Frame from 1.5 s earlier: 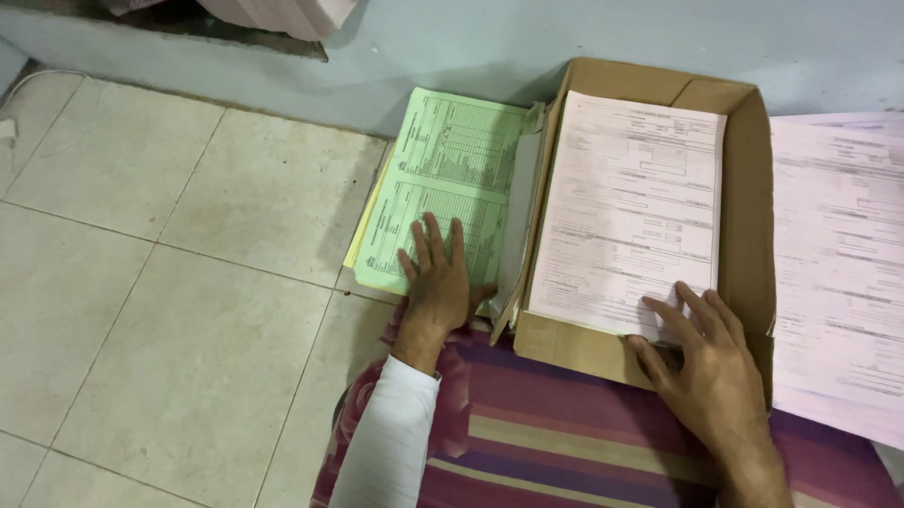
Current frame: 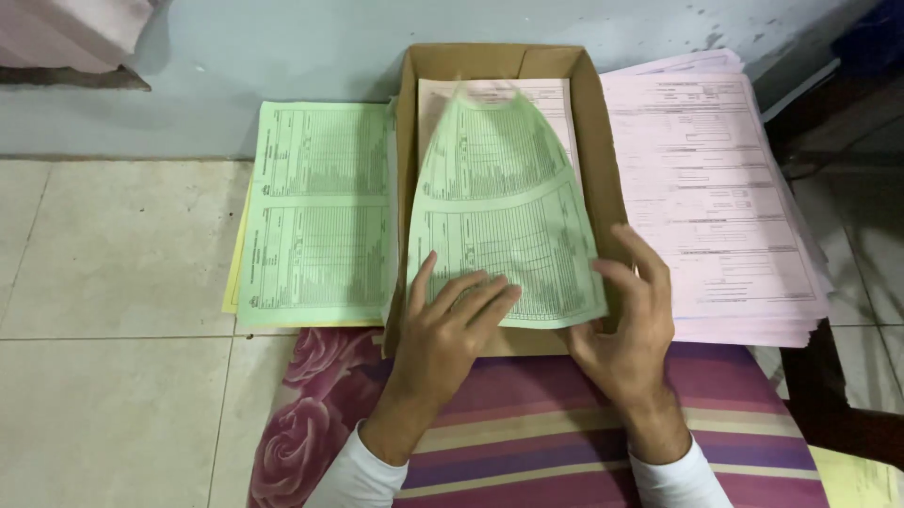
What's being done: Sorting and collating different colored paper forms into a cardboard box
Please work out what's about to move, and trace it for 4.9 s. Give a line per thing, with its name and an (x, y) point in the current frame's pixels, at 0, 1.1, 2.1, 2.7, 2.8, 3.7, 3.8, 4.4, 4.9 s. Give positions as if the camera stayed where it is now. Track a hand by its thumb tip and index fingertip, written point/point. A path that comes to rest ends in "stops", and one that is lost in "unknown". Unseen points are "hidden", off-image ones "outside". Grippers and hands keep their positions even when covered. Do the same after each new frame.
green paper form: (501, 212) (504, 196) stops
pink form with text sections: (702, 195) (702, 195) (702, 195) (702, 195) (702, 195) (690, 199) (715, 171) (540, 194) (520, 199)
left hand: (498, 305)/(512, 292) (494, 319)/(471, 267) (491, 312)/(457, 264) (486, 314)/(452, 259) (484, 315)/(452, 259) (484, 315)/(451, 260) (483, 314)/(450, 260) (520, 347)/(443, 226) (490, 331)/(472, 271)
right hand: (576, 293)/(596, 260) (567, 318)/(582, 280) (569, 313)/(576, 275) (643, 312)/(666, 240) (643, 310)/(666, 242) (759, 248)/(773, 233) (805, 262)/(800, 232) (531, 298)/(517, 287) (523, 332)/(539, 266)

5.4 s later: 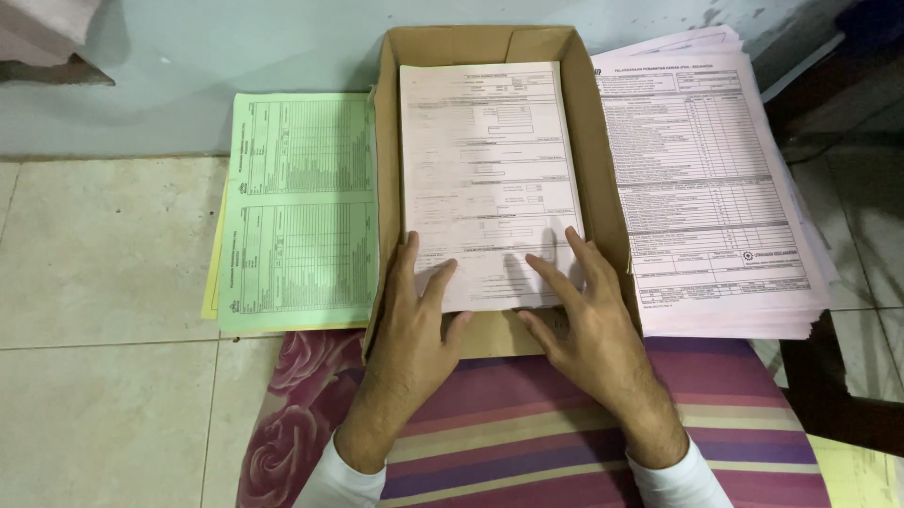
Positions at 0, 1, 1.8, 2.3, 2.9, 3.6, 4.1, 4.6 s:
green paper form: (302, 202) (302, 202) (302, 202) (304, 202) (240, 219) (479, 218) (485, 198) (486, 191)
left hand: (468, 311)/(451, 261) (348, 252)/(334, 211) (389, 278)/(318, 227) (357, 309)/(319, 226) (191, 292)/(202, 237) (478, 301)/(490, 280) (493, 318)/(471, 264) (501, 322)/(467, 257)
right hand: (524, 316)/(532, 258) (528, 311)/(526, 269) (536, 316)/(537, 260) (536, 317)/(539, 259) (537, 319)/(541, 262) (535, 305)/(600, 246) (559, 307)/(547, 285) (536, 319)/(546, 280)

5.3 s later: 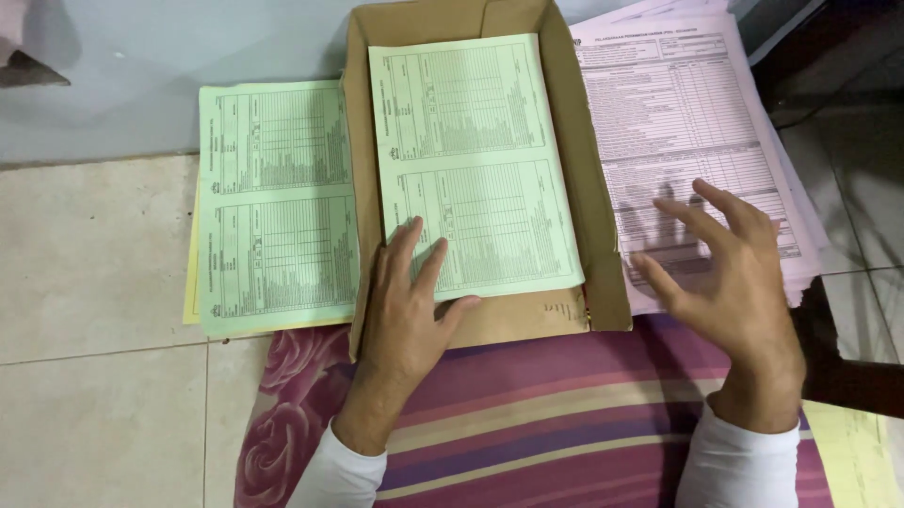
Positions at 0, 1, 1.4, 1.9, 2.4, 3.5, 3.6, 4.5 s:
pink checklist form: (685, 152) (689, 139) (530, 179) (489, 191) (480, 167) (468, 51) stops
left hand: (477, 296)/(444, 239) (481, 290)/(441, 223) (523, 337)/(473, 228) (470, 307)/(461, 242) (483, 303)/(456, 244) (350, 258)/(344, 212) (337, 277)/(300, 207) (264, 286)/(288, 237)
right hand: (639, 266)/(657, 206) (736, 207)/(741, 197) (549, 285)/(520, 268) (519, 312)/(523, 264) (511, 314)/(528, 257) (531, 297)/(535, 253) (533, 296)/(535, 252) (538, 292)/(542, 244)

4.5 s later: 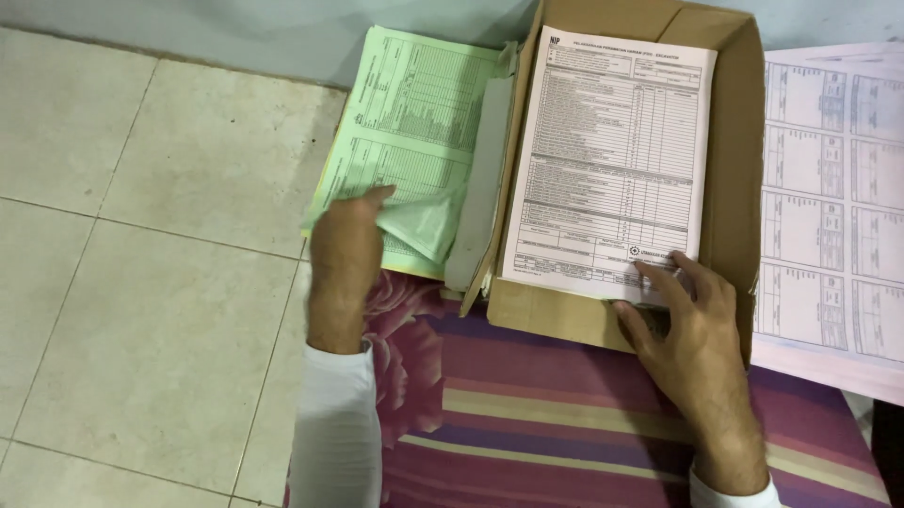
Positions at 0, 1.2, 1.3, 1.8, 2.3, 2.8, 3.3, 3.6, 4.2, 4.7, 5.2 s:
green paper form: (403, 155) (611, 192) (603, 190) (605, 180) (609, 171) (609, 171) (608, 170) stops
left hand: (359, 223)/(393, 185) (533, 291)/(555, 253) (543, 306)/(556, 254) (565, 325)/(554, 232) (569, 315)/(557, 234) (569, 316)/(530, 237) (562, 298)/(523, 234) (571, 302)/(524, 246) (559, 295)/(523, 245) stops
right hand: (619, 312)/(639, 266) (645, 301)/(643, 283) (637, 315)/(646, 283) (630, 324)/(654, 277) (653, 313)/(668, 275) (664, 305)/(670, 271) (677, 295)/(678, 268) (688, 293)/(671, 270) (653, 305)/(652, 297) (651, 303)/(664, 282) (635, 318)/(644, 300)

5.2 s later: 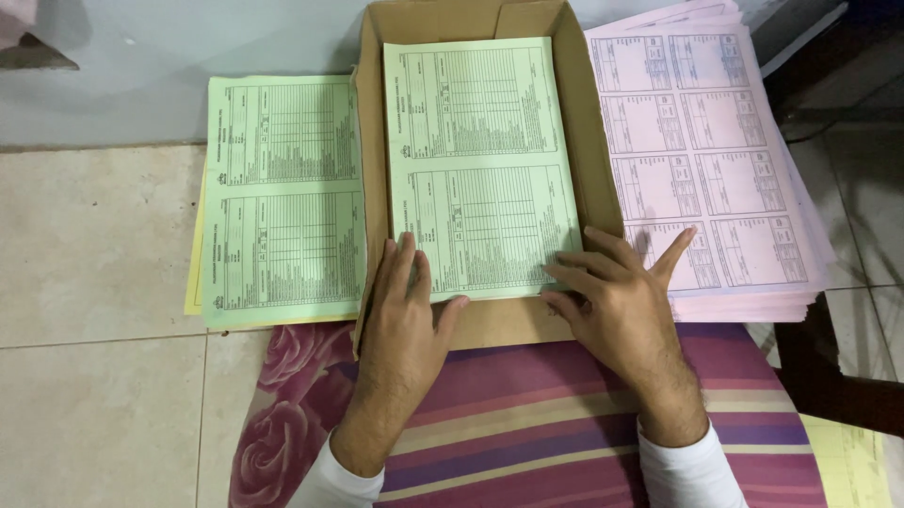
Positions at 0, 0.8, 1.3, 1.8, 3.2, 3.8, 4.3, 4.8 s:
pink form with eight boxes: (692, 152) (692, 152) (712, 150) (565, 161) (478, 169) (474, 167) stops
left hand: (469, 297)/(425, 260) (461, 300)/(418, 253) (468, 300)/(424, 248) (459, 301)/(418, 253) (467, 310)/(436, 252) (459, 300)/(425, 244) (464, 304)/(433, 243) (349, 259)/(292, 208)
right hand: (548, 296)/(550, 277) (631, 289)/(657, 208) (761, 262)/(745, 200) (570, 280)/(569, 245) (492, 326)/(506, 262) (516, 302)/(524, 250) stops

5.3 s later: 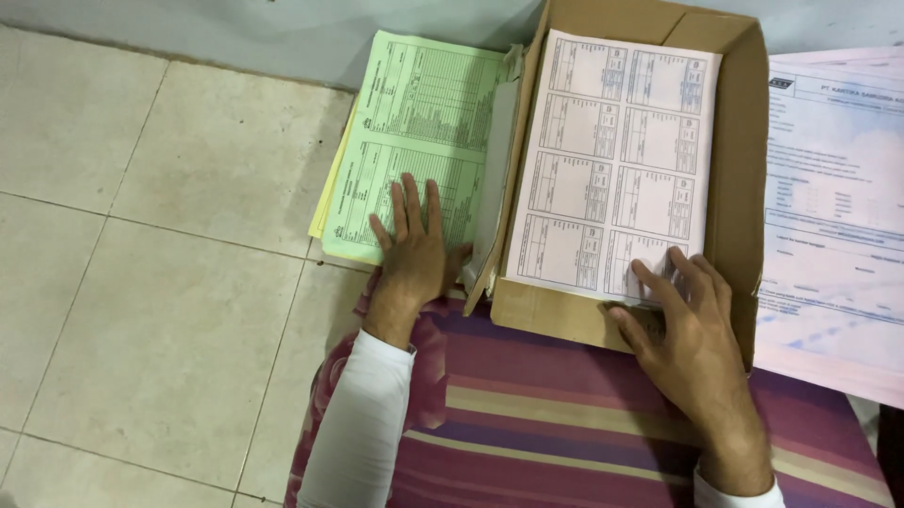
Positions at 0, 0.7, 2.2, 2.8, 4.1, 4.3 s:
green paper form: (417, 147) (417, 147) (631, 226) (621, 197) (623, 175) (625, 176)
left hand: (471, 241)/(426, 181) (415, 260)/(429, 181) (596, 312)/(637, 294) (587, 330)/(591, 257) (573, 305)/(574, 239) (571, 303)/(570, 240)
right hand: (614, 322)/(637, 265) (618, 320)/(637, 266) (648, 305)/(772, 266) (726, 293)/(723, 310) (638, 325)/(663, 279) (643, 323)/(665, 279)

